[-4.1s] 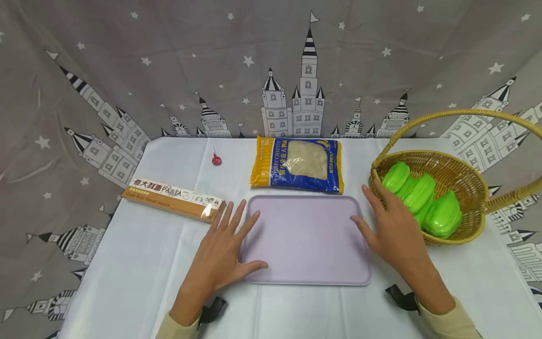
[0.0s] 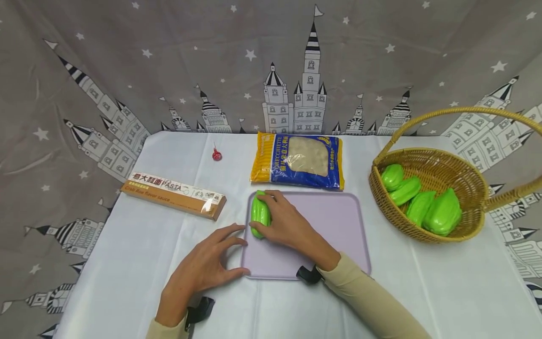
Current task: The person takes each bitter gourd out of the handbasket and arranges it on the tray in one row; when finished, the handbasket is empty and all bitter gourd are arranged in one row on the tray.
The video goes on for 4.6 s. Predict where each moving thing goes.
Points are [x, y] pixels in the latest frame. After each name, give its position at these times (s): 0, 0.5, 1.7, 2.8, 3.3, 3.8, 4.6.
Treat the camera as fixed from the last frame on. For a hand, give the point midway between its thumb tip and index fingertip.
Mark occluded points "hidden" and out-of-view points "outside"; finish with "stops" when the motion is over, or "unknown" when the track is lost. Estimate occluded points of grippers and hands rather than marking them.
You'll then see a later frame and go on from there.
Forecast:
green bitter gourd: [442, 212] [442, 212] hidden [442, 210] [441, 200] [404, 197] [326, 211]
right hand: [245, 210] [262, 198] [393, 180] [432, 197] [432, 191] [393, 191] [312, 205]

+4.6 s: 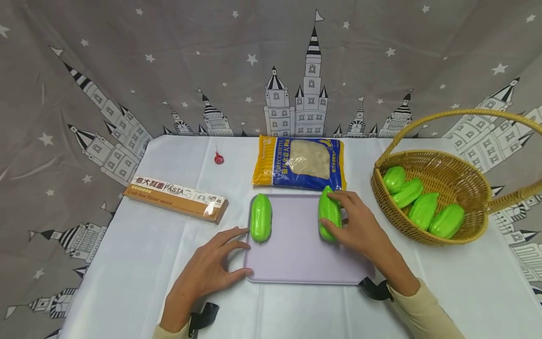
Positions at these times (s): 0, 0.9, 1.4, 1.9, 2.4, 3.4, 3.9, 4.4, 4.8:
green bitter gourd: [329, 214] [294, 214] [286, 215] stops
right hand: [315, 208] [279, 208] [271, 208] [266, 206] [269, 205] [311, 196] [341, 182] [373, 170] [387, 166]

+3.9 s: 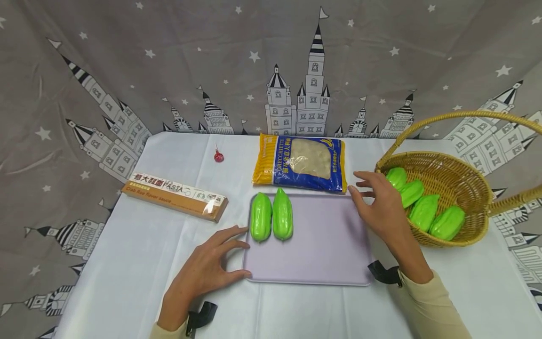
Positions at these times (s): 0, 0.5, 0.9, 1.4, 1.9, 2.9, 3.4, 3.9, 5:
green bitter gourd: [396, 179] [396, 179] [396, 179] [394, 180] [396, 181] [401, 178] [405, 178] [404, 184] [322, 209]
right hand: [342, 182] [375, 170] [389, 167] [388, 166] [384, 170] [386, 172] [396, 170] [395, 179] [308, 205]

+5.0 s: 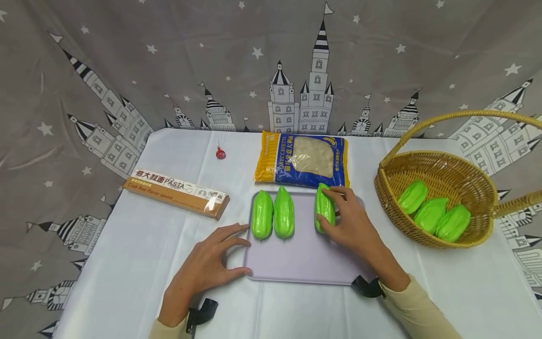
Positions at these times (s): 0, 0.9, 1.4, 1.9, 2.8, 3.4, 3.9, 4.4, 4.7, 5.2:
green bitter gourd: [324, 208] [302, 215] stops
green bitter gourd: [412, 197] [412, 197] [412, 197] [412, 197] [412, 197] [409, 190] [408, 188] [413, 182] [416, 179] [383, 189]
right hand: [310, 204] [288, 208] [291, 205] [332, 194] [399, 179] [395, 182] [392, 183] [401, 175] [406, 173] [371, 187]

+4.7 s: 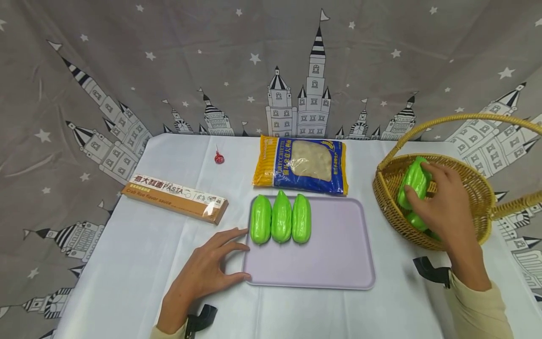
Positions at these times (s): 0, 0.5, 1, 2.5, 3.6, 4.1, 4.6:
green bitter gourd: [413, 183] [381, 193] [351, 204] [321, 222] stops
green bitter gourd: [418, 220] [418, 220] [418, 220] [418, 220] [418, 220] [425, 217] [419, 208]
right hand: [404, 177] [369, 190] [339, 200] [309, 215] [410, 197] [415, 202] [404, 203]

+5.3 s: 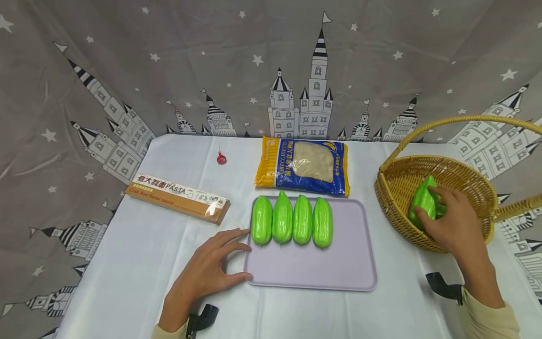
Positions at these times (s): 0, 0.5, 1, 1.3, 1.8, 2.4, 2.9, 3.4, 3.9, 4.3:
green bitter gourd: [423, 202] [424, 195] [377, 206] [354, 218] [343, 222] stops
right hand: [412, 199] [415, 194] [367, 208] [343, 217] [330, 219] [332, 219] [370, 206] [415, 202] [431, 208] [428, 210]

